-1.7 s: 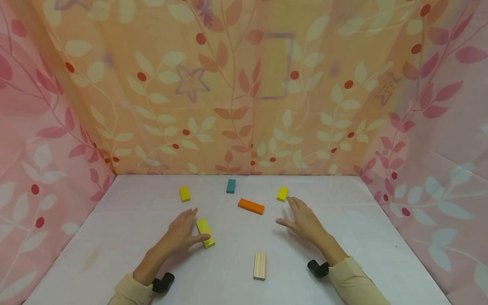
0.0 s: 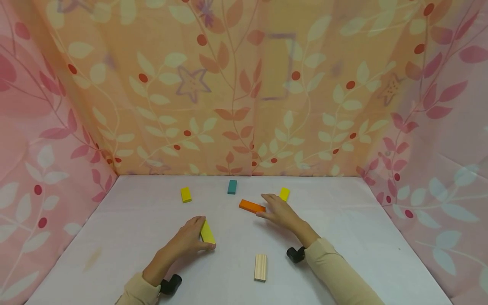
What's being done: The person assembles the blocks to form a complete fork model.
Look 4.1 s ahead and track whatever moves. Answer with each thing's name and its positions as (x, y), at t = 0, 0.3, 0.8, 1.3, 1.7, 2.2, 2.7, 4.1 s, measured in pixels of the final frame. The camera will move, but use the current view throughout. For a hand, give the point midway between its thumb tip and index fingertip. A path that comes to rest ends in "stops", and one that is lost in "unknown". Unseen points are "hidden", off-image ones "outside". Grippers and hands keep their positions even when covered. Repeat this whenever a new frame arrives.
long lime-yellow block: (207, 233) (207, 233) (208, 233) (207, 233) (208, 233) (208, 232) (222, 228) (252, 233)
left hand: (208, 234) (207, 236) (207, 235) (207, 236) (207, 237) (209, 236) (224, 230) (255, 235)

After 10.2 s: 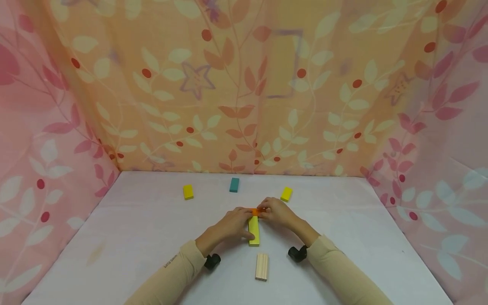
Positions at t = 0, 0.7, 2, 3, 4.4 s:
natural wood block: (262, 267) (262, 267) (262, 267) (262, 266) (255, 259)
right hand: (257, 215) (263, 232) (259, 272) (260, 272) (254, 266)

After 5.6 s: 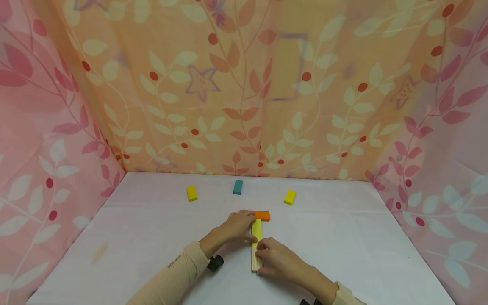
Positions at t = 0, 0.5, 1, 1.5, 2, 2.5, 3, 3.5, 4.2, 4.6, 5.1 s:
right hand: (256, 267) (257, 268) (256, 266) (256, 266) (257, 267) (262, 260) (273, 231) (281, 211) (287, 198) stops

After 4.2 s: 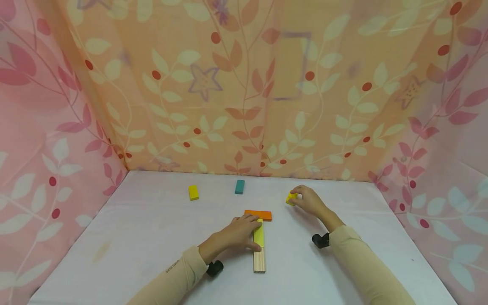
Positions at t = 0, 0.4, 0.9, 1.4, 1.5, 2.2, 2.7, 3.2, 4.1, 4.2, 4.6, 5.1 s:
short yellow block: (292, 197) (292, 197) (291, 197) (291, 198) (291, 198) (290, 195) (285, 194) (279, 195) (270, 198) (269, 199) (268, 202) (269, 203)
right hand: (290, 198) (288, 199) (289, 200) (289, 200) (289, 200) (287, 197) (281, 195) (275, 196) (266, 200) (265, 201) (264, 205) (264, 206)

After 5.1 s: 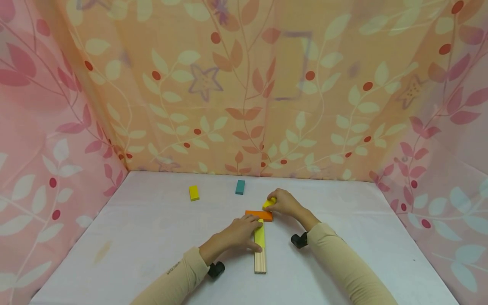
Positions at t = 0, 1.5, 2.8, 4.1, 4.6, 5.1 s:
right hand: (265, 207) (267, 207) (261, 198) (246, 189) (242, 189) (238, 190)

